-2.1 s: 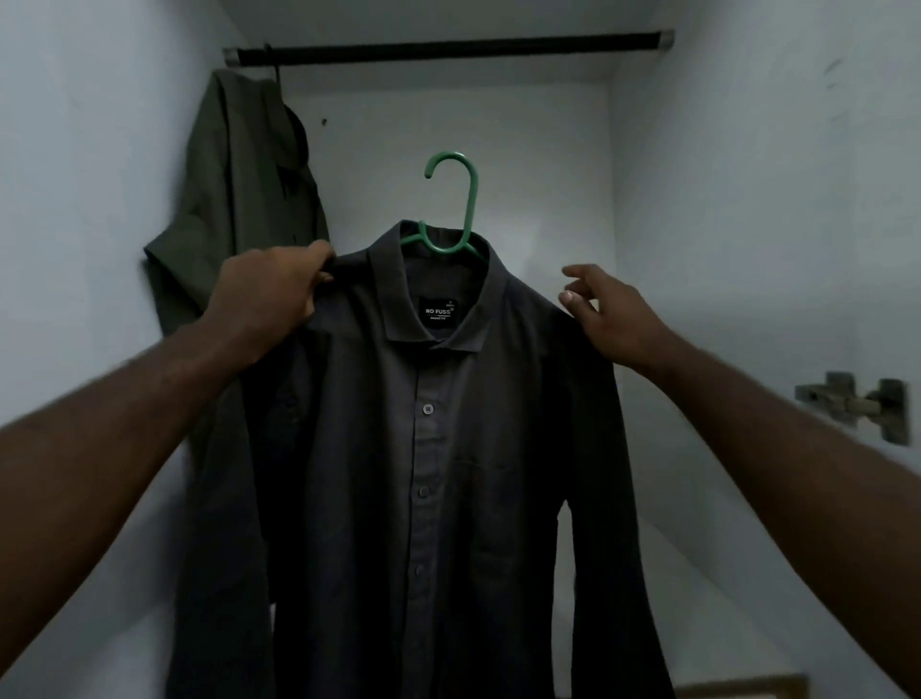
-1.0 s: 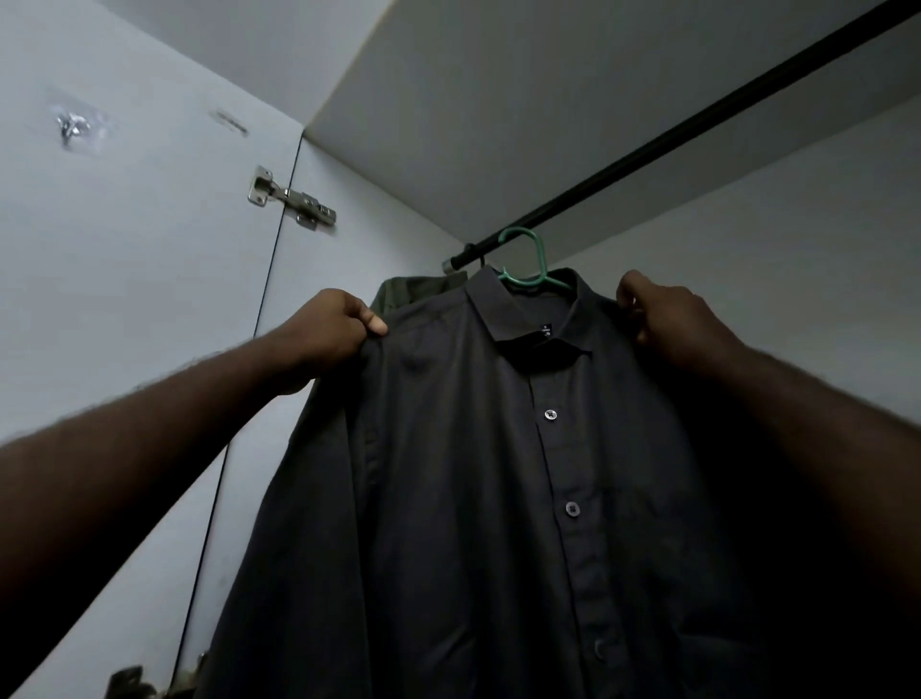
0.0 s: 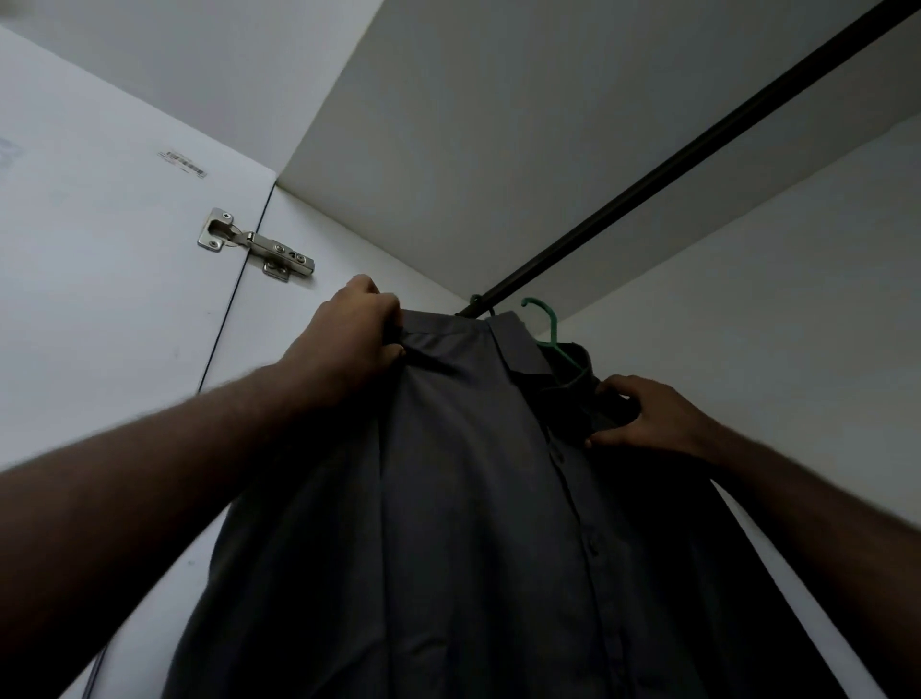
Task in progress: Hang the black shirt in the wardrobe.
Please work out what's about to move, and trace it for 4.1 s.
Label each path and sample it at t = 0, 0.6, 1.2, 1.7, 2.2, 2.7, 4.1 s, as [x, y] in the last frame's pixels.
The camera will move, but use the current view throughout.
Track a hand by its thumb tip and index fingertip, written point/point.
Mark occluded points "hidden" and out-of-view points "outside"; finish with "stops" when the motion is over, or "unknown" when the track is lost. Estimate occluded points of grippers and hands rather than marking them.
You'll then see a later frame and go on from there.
black button-up shirt: [511, 519] [491, 510] [452, 506] [444, 501] [444, 510] [455, 548] [532, 658]
green plastic hanger: [555, 343] hidden hidden hidden [503, 323] stops
left hand: [400, 342]/[396, 322] [392, 321]/[388, 316] [365, 311]/[379, 300] [365, 316]/[386, 301] [350, 342]/[358, 287] [317, 347]/[325, 364] [260, 513]/[314, 504]
right hand: [588, 443]/[589, 400] [564, 400]/[576, 396] [541, 395]/[549, 392] [542, 414]/[547, 413] [549, 414]/[555, 407] [362, 352]/[385, 404] [500, 351]/[536, 383]

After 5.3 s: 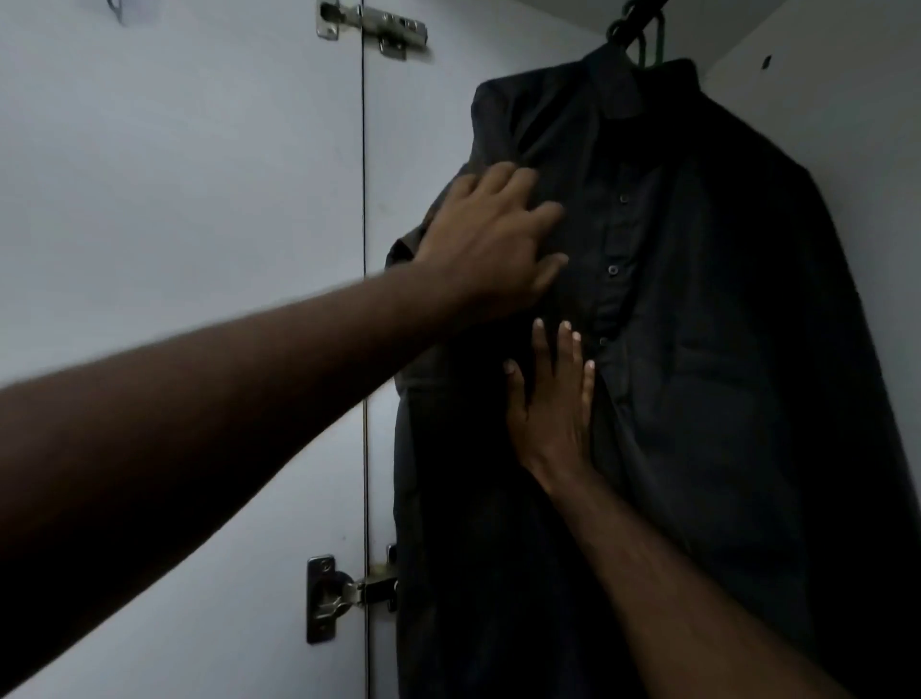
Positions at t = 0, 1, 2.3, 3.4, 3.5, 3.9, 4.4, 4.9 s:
black button-up shirt: [633, 389] [639, 400] [629, 336] [747, 357] [722, 375] [681, 411] [668, 410] [632, 392]
left hand: [562, 251]/[555, 199] [553, 387]/[575, 328] [764, 314]/[775, 253] outside outside [839, 328]/[866, 312] [719, 370]/[732, 360] [654, 436]/[656, 412]
right hand: [512, 363]/[538, 321] [577, 448]/[604, 402] [861, 227]/[855, 269] outside outside outside outside [666, 539]/[666, 499]

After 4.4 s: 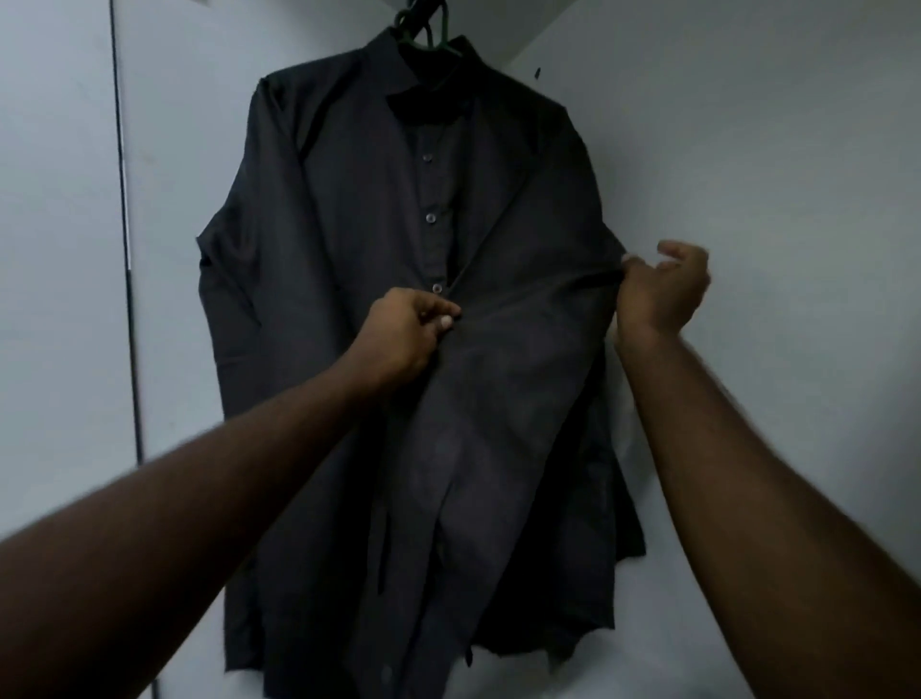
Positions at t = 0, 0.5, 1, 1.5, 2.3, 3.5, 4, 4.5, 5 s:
black button-up shirt: [424, 353] [413, 342] [400, 321] [403, 333] [403, 333] [330, 272] [160, 306] [160, 306] hidden
green plastic hanger: [440, 46] hidden hidden hidden hidden [360, 67] [335, 65] hidden hidden
left hand: [447, 320]/[459, 313] [419, 375]/[426, 356] [402, 446]/[405, 383] [390, 435]/[403, 390] [410, 354]/[410, 325] [399, 186]/[392, 168] [422, 231]/[422, 168] [577, 424]/[572, 264] unknown
right hand: [624, 256]/[654, 250] [423, 451]/[429, 423] [425, 376]/[430, 359] [398, 486]/[429, 461] [433, 360]/[484, 311] [373, 68]/[402, 77] [476, 178]/[517, 144] [636, 378]/[823, 243] unknown

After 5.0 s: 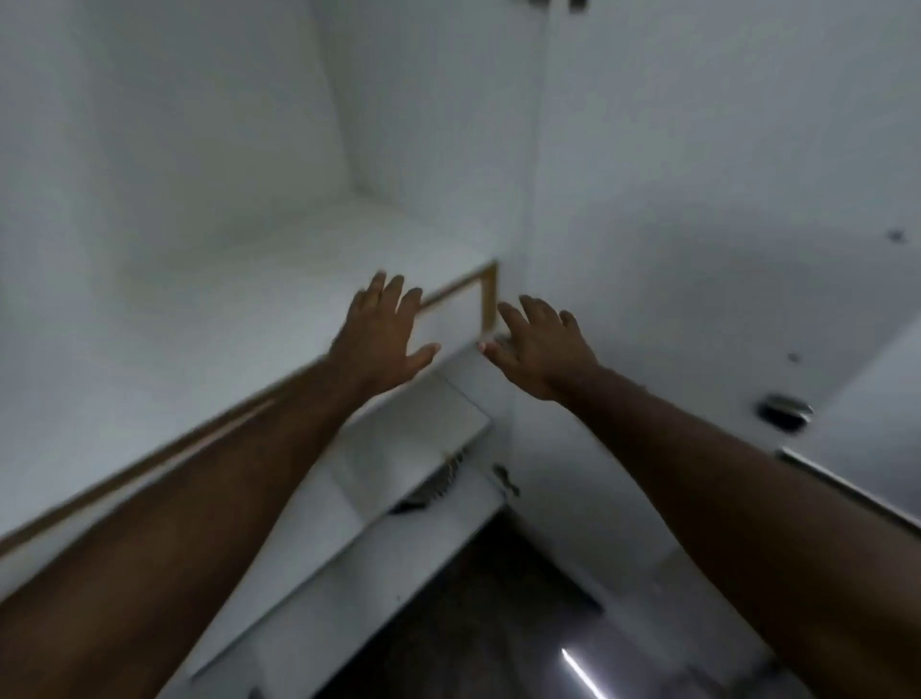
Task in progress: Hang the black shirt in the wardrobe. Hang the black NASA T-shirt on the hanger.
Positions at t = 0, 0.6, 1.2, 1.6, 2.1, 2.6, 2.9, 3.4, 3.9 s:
left hand: [438, 342]/[411, 288] outside/[880, 686] unknown
right hand: [483, 341]/[503, 300] outside unknown

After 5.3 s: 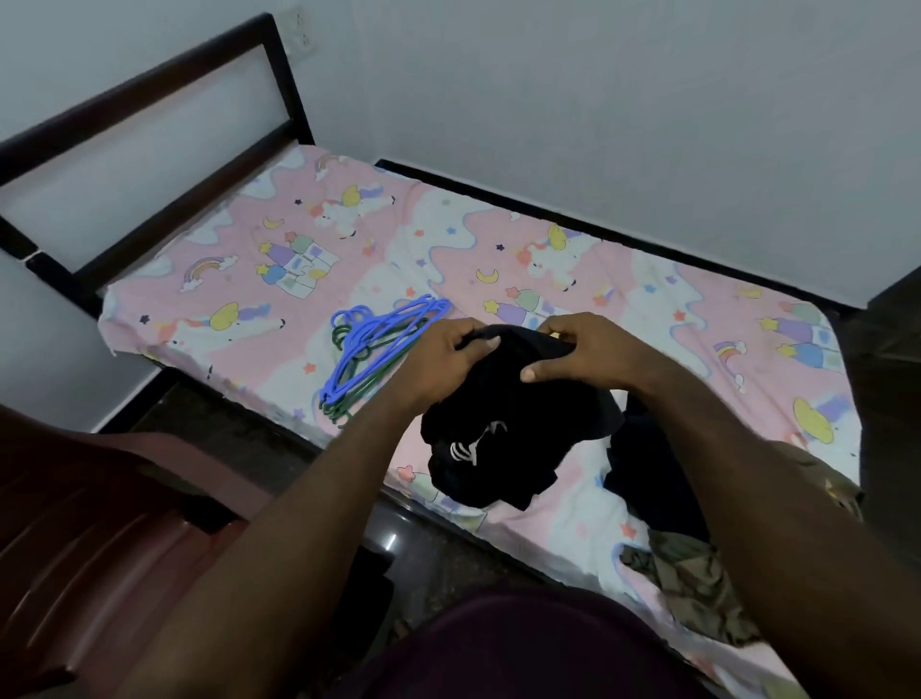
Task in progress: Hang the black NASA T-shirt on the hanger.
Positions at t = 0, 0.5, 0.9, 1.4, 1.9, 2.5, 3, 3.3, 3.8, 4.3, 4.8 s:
black NASA T-shirt: [504, 421] [512, 409] [487, 361] [447, 263] [476, 340] [497, 424] [500, 428] [499, 463] [460, 355] [467, 497] [472, 440]
left hand: [495, 338]/[498, 345] [403, 404]/[405, 408] [329, 260]/[354, 256] [233, 67]/[260, 91] [337, 340]/[321, 326] [337, 406]/[350, 394] [371, 548]/[376, 533] [359, 542]/[363, 536] [125, 276]/[156, 253] [281, 583]/[299, 565] [214, 404]/[234, 409]
right hand: [519, 375]/[533, 357] [563, 299]/[548, 283] [577, 196]/[566, 195] outside/[604, 41] [609, 219]/[596, 213] [606, 356]/[588, 355] [646, 444]/[641, 443] [629, 467]/[635, 466] [736, 203]/[704, 189] [659, 500]/[651, 504] [688, 300]/[667, 297]

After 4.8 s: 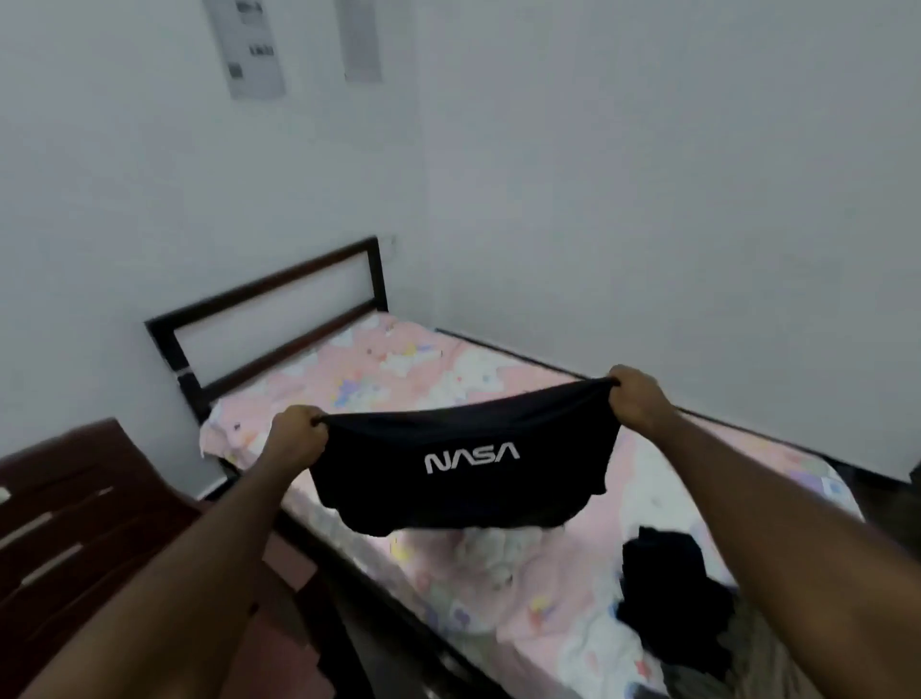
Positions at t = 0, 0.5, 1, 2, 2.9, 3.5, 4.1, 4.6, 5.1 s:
black NASA T-shirt: [472, 476] [450, 249] [431, 275] [475, 368] [508, 475] [536, 456] [524, 509] [526, 489] [525, 460]
left hand: [319, 429]/[326, 438] [216, 80]/[219, 96] outside [300, 256]/[298, 261] [360, 359]/[362, 373] [483, 418]/[458, 409] [451, 591]/[446, 571] [443, 540]/[444, 548] [452, 498]/[439, 496]
right hand: [619, 395]/[608, 394] [717, 91]/[694, 87] outside [669, 204]/[665, 216] [670, 360]/[675, 367] [600, 430]/[612, 427] [576, 627]/[582, 610] [622, 580]/[620, 582] [640, 518]/[642, 525]

